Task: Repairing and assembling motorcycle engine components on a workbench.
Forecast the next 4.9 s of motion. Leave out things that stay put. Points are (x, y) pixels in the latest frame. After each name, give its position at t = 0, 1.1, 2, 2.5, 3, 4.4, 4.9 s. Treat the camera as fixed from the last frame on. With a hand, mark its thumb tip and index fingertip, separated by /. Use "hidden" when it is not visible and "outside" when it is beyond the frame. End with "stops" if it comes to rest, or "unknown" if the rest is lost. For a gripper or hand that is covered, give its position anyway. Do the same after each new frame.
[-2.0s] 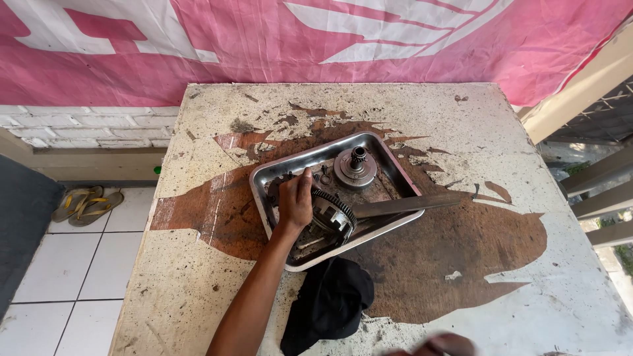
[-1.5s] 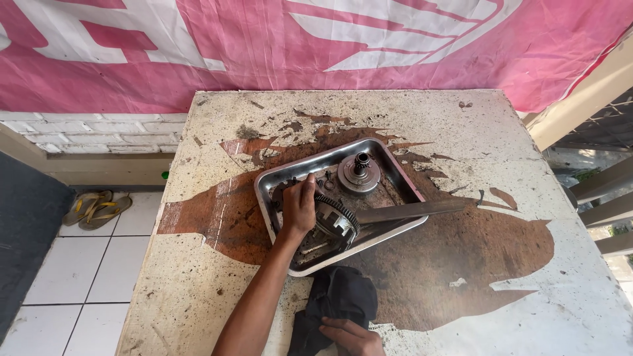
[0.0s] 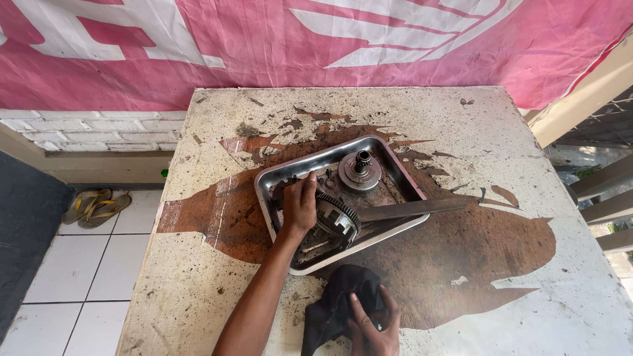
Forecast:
flat metal file: (412, 208) (385, 191) (357, 187) (353, 191) (352, 196) (360, 194) (354, 197)
right hand: (351, 320)/(351, 297) (364, 212)/(350, 196) (329, 243)/(330, 203) (322, 247)/(325, 200) (315, 255)/(320, 212) (333, 249)/(334, 198) (330, 259)/(327, 205)

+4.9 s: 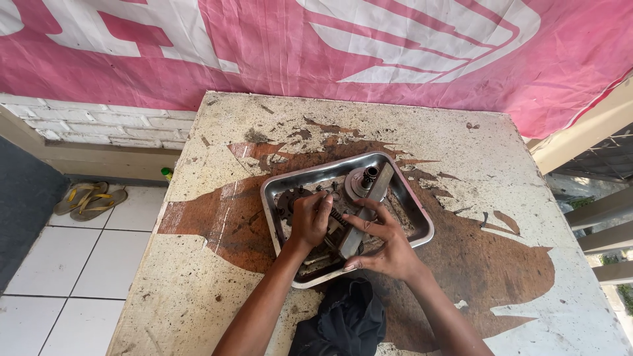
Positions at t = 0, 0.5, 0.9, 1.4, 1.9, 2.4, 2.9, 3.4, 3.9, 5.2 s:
flat metal file: (367, 211) (384, 202) (373, 202) (365, 206) (365, 217) (361, 221) (384, 209) (383, 216) (389, 212) (395, 211)
left hand: (328, 193)/(330, 215) (328, 195)/(329, 215) (330, 196)/(330, 214) (331, 195)/(329, 213) (329, 194)/(328, 212) (328, 193)/(326, 214) (327, 192)/(324, 213) (321, 192)/(324, 212) (317, 193)/(331, 208) (327, 193)/(350, 196)
right hand: (340, 271)/(341, 216) (343, 248)/(359, 204) (331, 251)/(344, 209) (325, 261)/(337, 216) (325, 272)/(339, 227) (319, 276)/(333, 234) (339, 254)/(355, 215) (337, 268)/(351, 224) (353, 256)/(366, 218) (365, 263)/(369, 225)

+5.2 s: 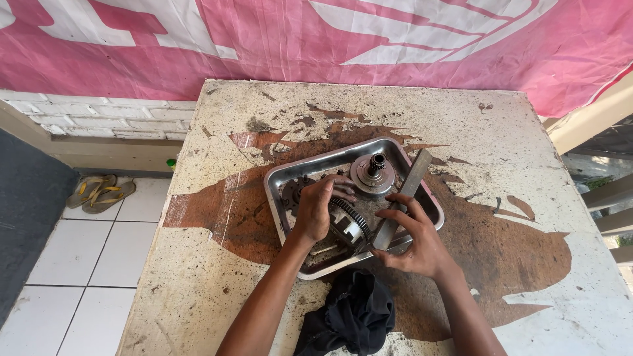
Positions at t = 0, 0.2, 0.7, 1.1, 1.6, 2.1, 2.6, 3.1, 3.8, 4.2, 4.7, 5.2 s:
flat metal file: (402, 200) (397, 202) (380, 205) (381, 203) (379, 204) (408, 199) (388, 202) (392, 200) (385, 205) (375, 210) (376, 208) (392, 206)
toothed clutch basket gear: (345, 222) (345, 223) (345, 219) (344, 223) (346, 221) (349, 224) (335, 215) (336, 216) (338, 215) (340, 225) (334, 216) (332, 223)
left hand: (330, 183)/(355, 185) (331, 182)/(355, 184) (327, 183)/(352, 170) (324, 184)/(349, 167) (324, 185)/(340, 164) (334, 192)/(355, 184) (290, 181)/(319, 192) (298, 176)/(323, 192) (317, 177)/(335, 192) (337, 192)/(331, 213) (318, 187)/(328, 204) (321, 193)/(336, 205)
right hand: (371, 255)/(374, 215) (366, 265)/(365, 215) (353, 273)/(341, 226) (353, 267)/(341, 218) (350, 271)/(340, 217) (376, 244)/(385, 191) (352, 252)/(366, 204) (355, 242)/(369, 198) (349, 257)/(361, 212) (337, 267)/(349, 216) (333, 269)/(346, 217) (342, 261)/(360, 210)

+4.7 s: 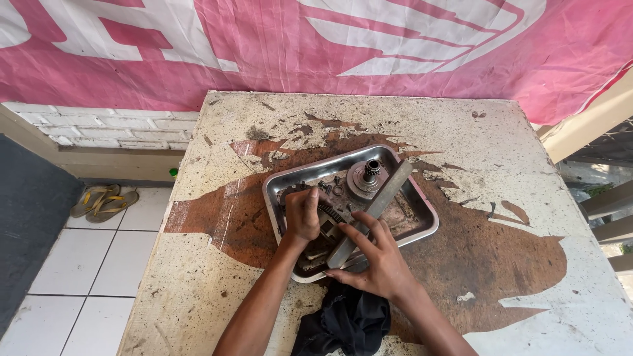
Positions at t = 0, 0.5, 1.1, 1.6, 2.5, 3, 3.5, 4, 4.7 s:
flat metal file: (370, 214) (386, 212) (369, 214) (367, 213) (370, 201) (384, 200) (383, 194) (389, 193) (376, 198)
right hand: (329, 274)/(341, 223) (337, 266)/(355, 216) (330, 267)/(342, 221) (327, 264)/(340, 219) (329, 257)/(339, 210) (341, 240)/(357, 197) (341, 237)/(356, 193) (349, 227)/(363, 194) (332, 246)/(343, 209)

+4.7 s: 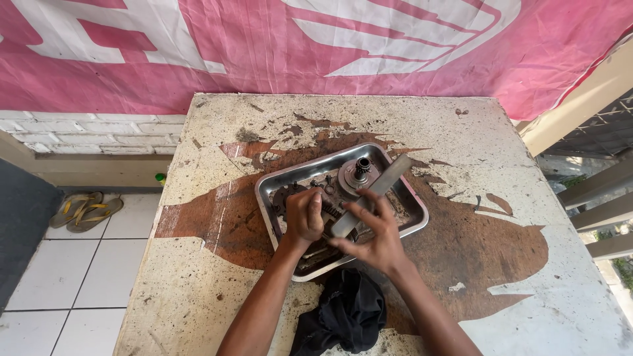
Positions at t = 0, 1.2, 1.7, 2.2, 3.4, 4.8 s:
flat metal file: (371, 196) (356, 211) (360, 203) (368, 196) (369, 202) (374, 195)
right hand: (328, 244)/(339, 208) (319, 264)/(330, 227) (322, 253)/(330, 214) (332, 241)/(340, 205) (332, 249)/(343, 213) (341, 235)/(350, 203)

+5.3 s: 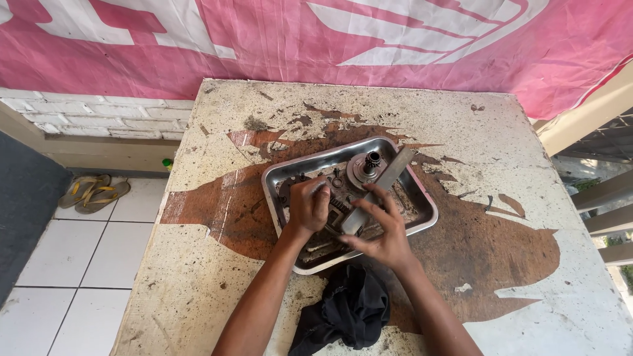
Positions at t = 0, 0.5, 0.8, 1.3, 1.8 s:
right hand: (338, 238)/(350, 202) (337, 240)/(348, 204) (341, 236)/(355, 200) (343, 230)/(358, 198) (348, 225)/(362, 194)

